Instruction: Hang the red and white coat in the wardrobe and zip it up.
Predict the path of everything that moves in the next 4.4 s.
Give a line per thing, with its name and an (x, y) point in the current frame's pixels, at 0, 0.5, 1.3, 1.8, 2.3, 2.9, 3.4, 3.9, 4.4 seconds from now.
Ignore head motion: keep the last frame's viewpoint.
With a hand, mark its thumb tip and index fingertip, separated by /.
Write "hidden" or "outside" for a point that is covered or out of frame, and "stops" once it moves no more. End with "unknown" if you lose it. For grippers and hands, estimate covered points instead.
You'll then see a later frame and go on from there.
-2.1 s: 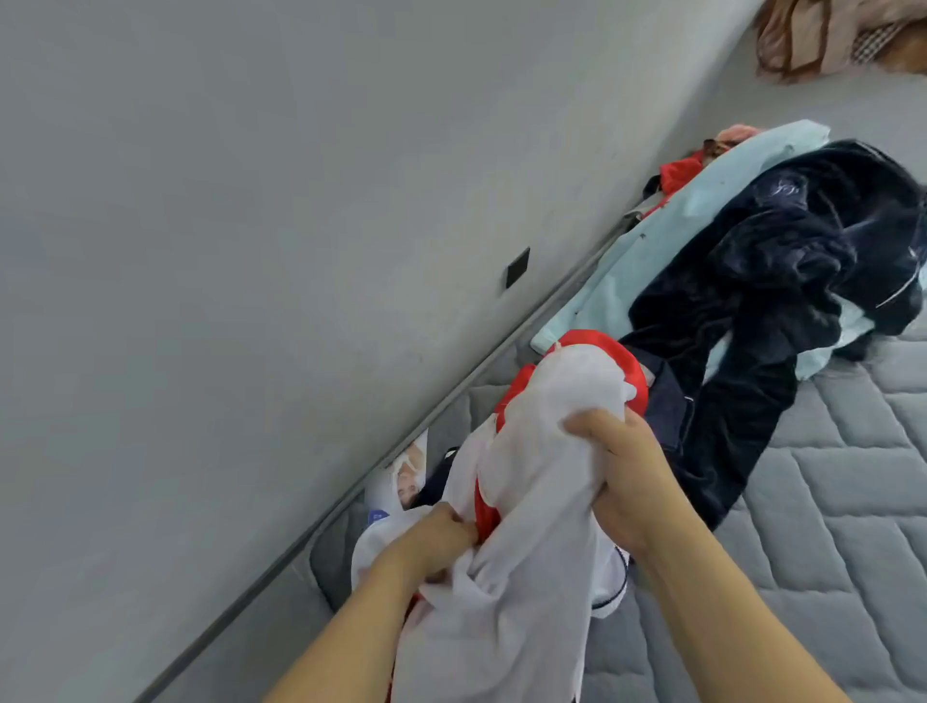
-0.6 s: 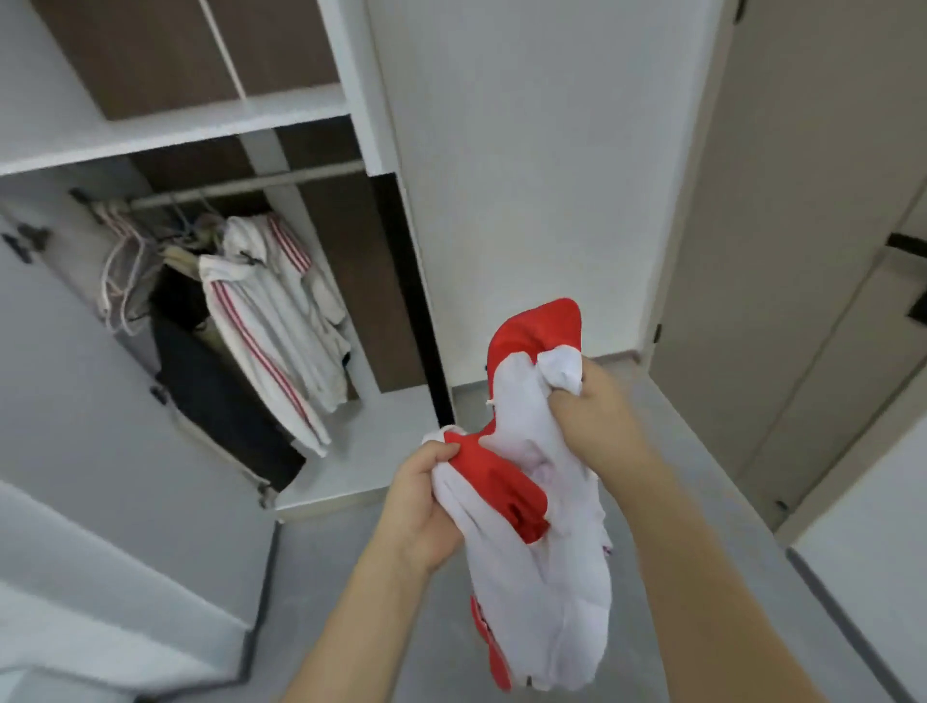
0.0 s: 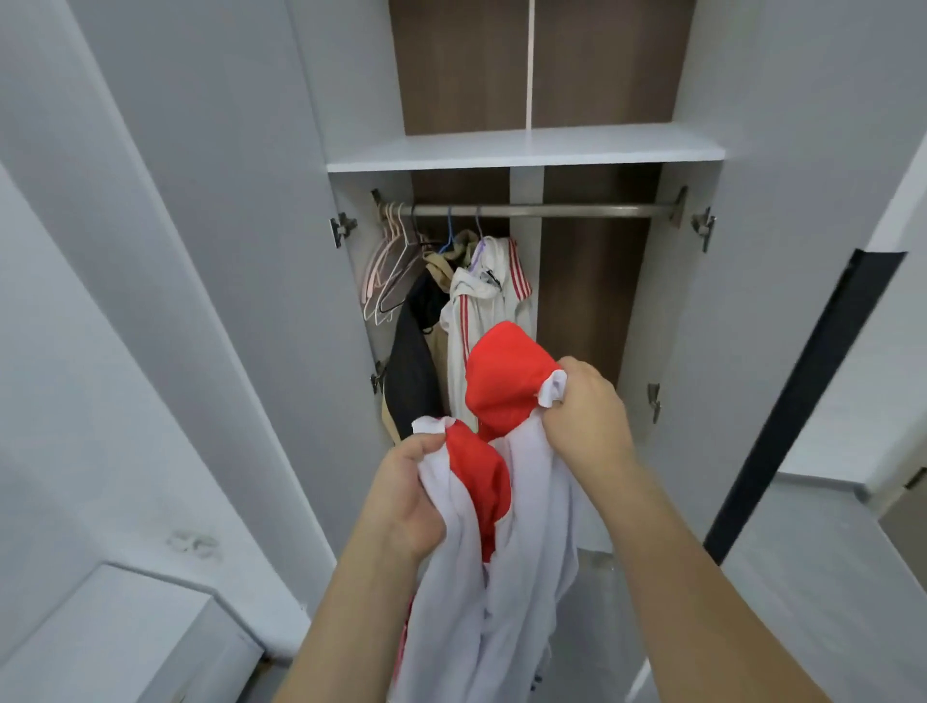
red and white coat: (495, 507) (485, 366) (485, 294) (462, 278) (465, 314) (432, 351) (365, 388) (365, 366) (406, 352)
dark purple hanger: (411, 271) (411, 271) (411, 271) (422, 270) (386, 276) (357, 347) (344, 353) (354, 337) (420, 323)
left hand: (452, 444)/(472, 434) (450, 354)/(456, 345) (410, 257)/(411, 259) (418, 265)/(412, 269) (380, 241)/(383, 252) (324, 299)/(334, 314) (302, 341)/(314, 359) (331, 371)/(305, 332) (309, 332)/(309, 342)
right hand: (557, 397)/(550, 389) (511, 276)/(512, 264) (492, 244)/(490, 241) (477, 243)/(473, 242) (468, 250)/(467, 254) (418, 274)/(421, 280) (345, 296)/(347, 297) (343, 233)/(361, 247) (414, 244)/(445, 258)

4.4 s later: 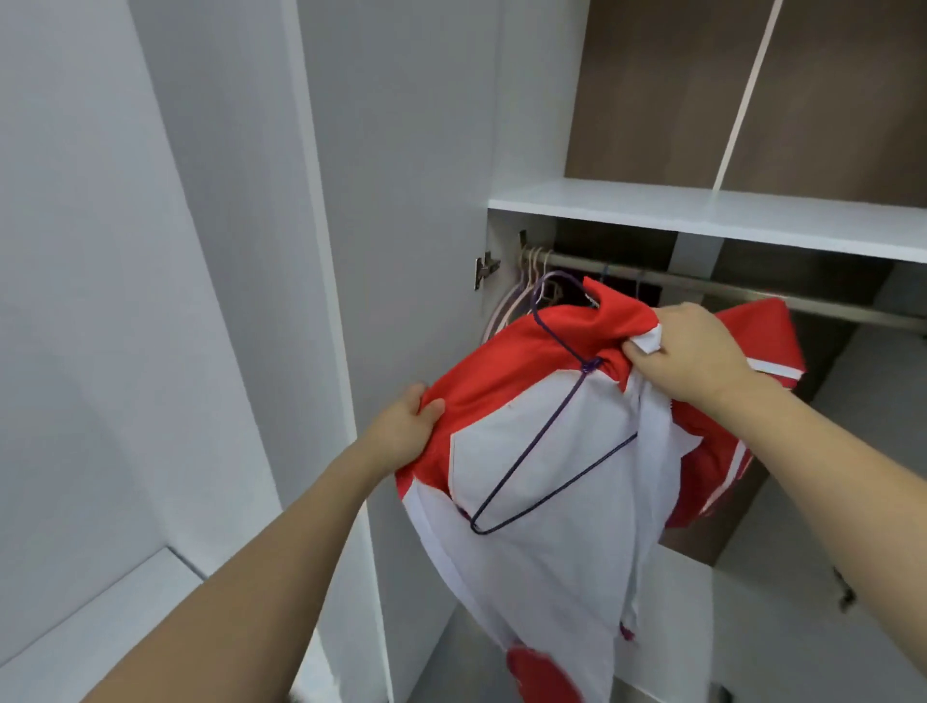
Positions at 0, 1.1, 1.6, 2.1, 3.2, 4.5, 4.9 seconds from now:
red and white coat: (565, 464) (563, 482) (637, 458) (675, 405) (626, 432) (598, 473) (595, 502)
dark purple hanger: (572, 413) (572, 337) (655, 343) (688, 296) (670, 347) hidden hidden
left hand: (442, 399)/(437, 410) (533, 368)/(524, 366) (625, 370)/(621, 374) (666, 325)/(670, 335) (627, 418)/(636, 393) (582, 546)/(577, 539) (606, 586)/(606, 581)
right hand: (617, 329)/(655, 356) (622, 344)/(627, 351) (698, 350)/(704, 346) (720, 331)/(730, 320) (666, 428)/(659, 416) (639, 560)/(630, 557) (629, 577)/(627, 571)

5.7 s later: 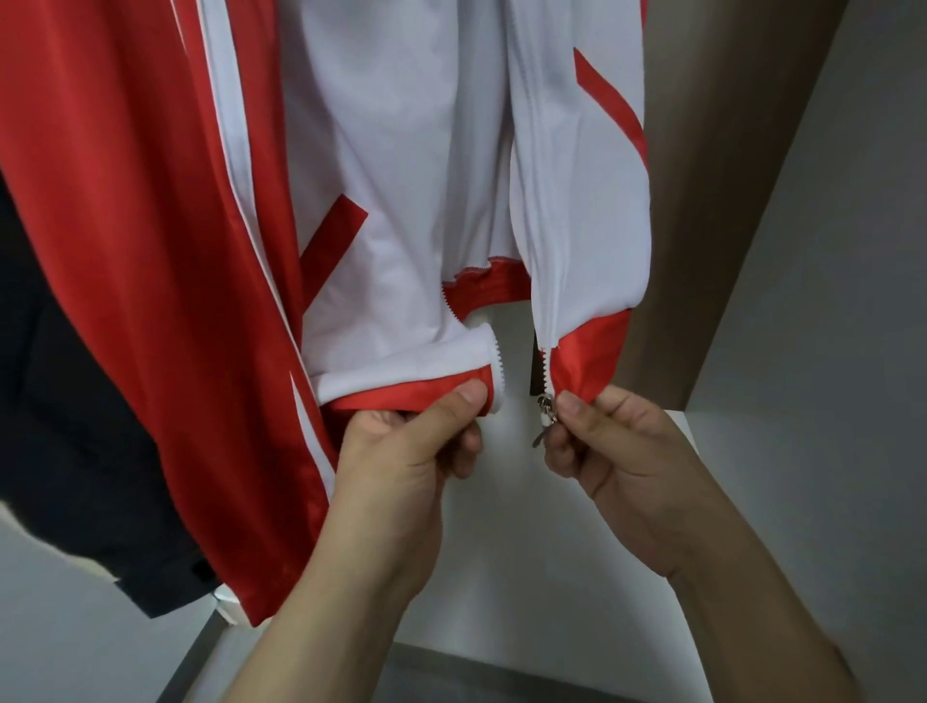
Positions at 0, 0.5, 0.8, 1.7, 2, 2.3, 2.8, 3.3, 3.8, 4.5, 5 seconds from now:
red and white coat: (362, 217) (366, 237) (363, 243) (348, 243) (351, 244) (354, 250) (354, 240) (358, 238) (369, 237) (369, 214) (369, 180)
left hand: (486, 393)/(488, 396) (483, 381)/(438, 409) (477, 381)/(443, 395) (465, 378)/(463, 407) (473, 393)/(452, 442) (483, 413)/(471, 449) (483, 467)/(448, 496) (478, 433)/(479, 460) (483, 419)/(478, 453) (477, 410)/(456, 444) (447, 346)/(411, 339)
right hand: (556, 404)/(551, 416) (529, 405)/(515, 414) (519, 403)/(503, 408) (514, 392)/(492, 384) (509, 381)/(489, 370) (508, 385)/(492, 373) (512, 390)/(502, 397) (512, 389)/(501, 387) (522, 390)/(513, 388) (520, 394)/(504, 394) (528, 402)/(519, 406)

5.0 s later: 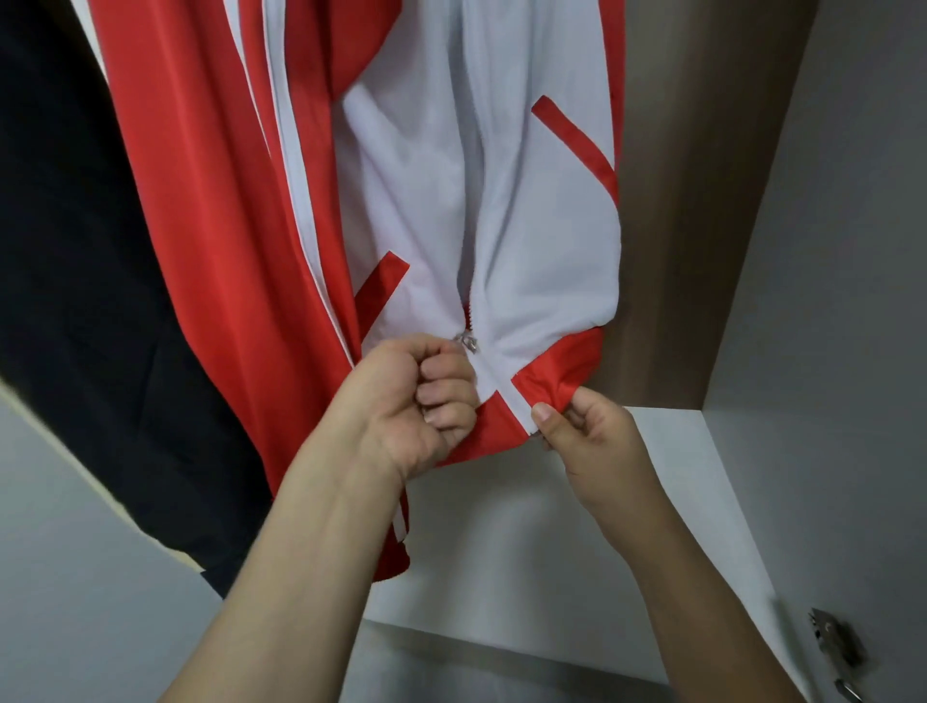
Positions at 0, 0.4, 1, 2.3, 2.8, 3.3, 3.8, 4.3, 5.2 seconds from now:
red and white coat: (391, 232) (398, 231) (408, 159) (438, 125) (480, 112) (457, 64) (447, 80) (436, 59) (438, 80)
left hand: (460, 359)/(430, 355) (492, 308)/(494, 306) (527, 211)/(547, 197) outside unknown
right hand: (532, 402)/(523, 406) (547, 408)/(543, 410) (533, 291)/(530, 288) (552, 157)/(587, 161) (542, 25)/(569, 24) outside outside outside outside

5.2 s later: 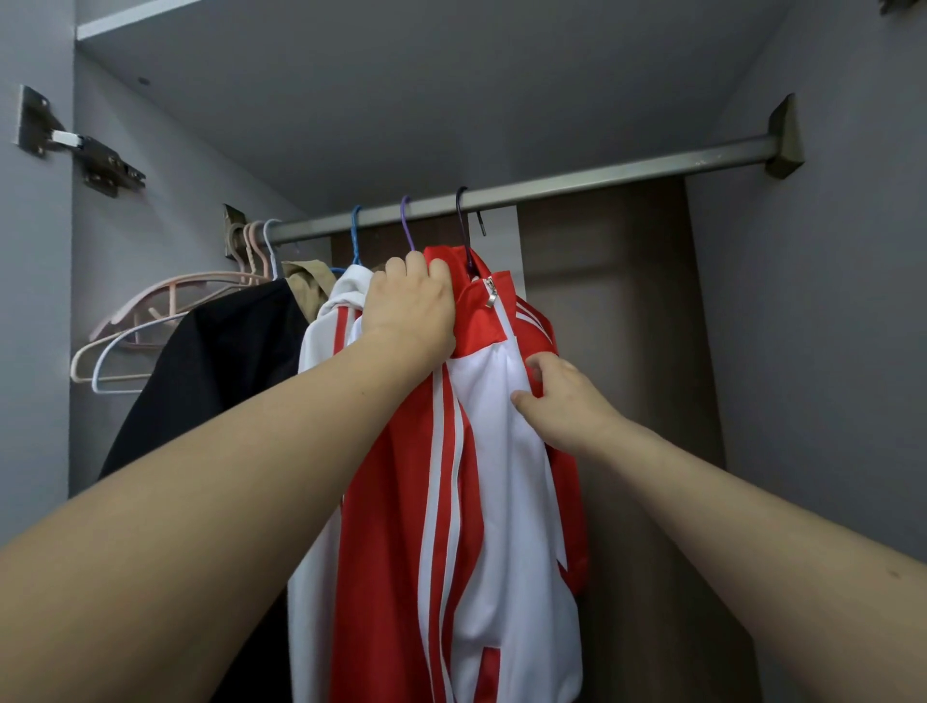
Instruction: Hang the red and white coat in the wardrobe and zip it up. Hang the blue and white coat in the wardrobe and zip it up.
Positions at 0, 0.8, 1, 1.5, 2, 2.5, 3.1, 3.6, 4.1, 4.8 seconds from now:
red and white coat: (463, 486) (462, 453) (477, 436) (491, 451) (495, 492) stops
left hand: (430, 304)/(428, 281) (403, 252)/(393, 252) (464, 239)/(451, 235) (498, 102)/(479, 109) outside outside unknown
right hand: (514, 390)/(525, 357) (487, 311)/(501, 286) (516, 314)/(532, 281) (573, 134)/(595, 129) outside unknown

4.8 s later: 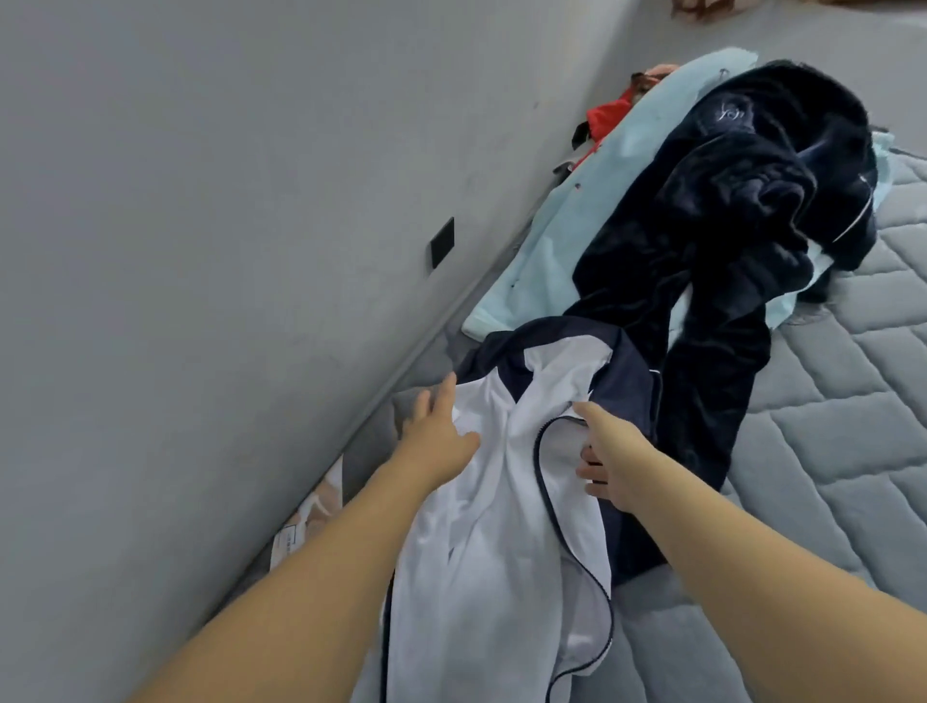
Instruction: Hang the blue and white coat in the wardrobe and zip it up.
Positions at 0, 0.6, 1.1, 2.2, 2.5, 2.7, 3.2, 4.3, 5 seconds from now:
blue and white coat: (514, 507) (490, 509) hidden hidden hidden hidden hidden hidden hidden
left hand: (475, 432)/(449, 374) (425, 446)/(410, 458) unknown
right hand: (568, 410)/(573, 437) (548, 423)/(543, 400) unknown

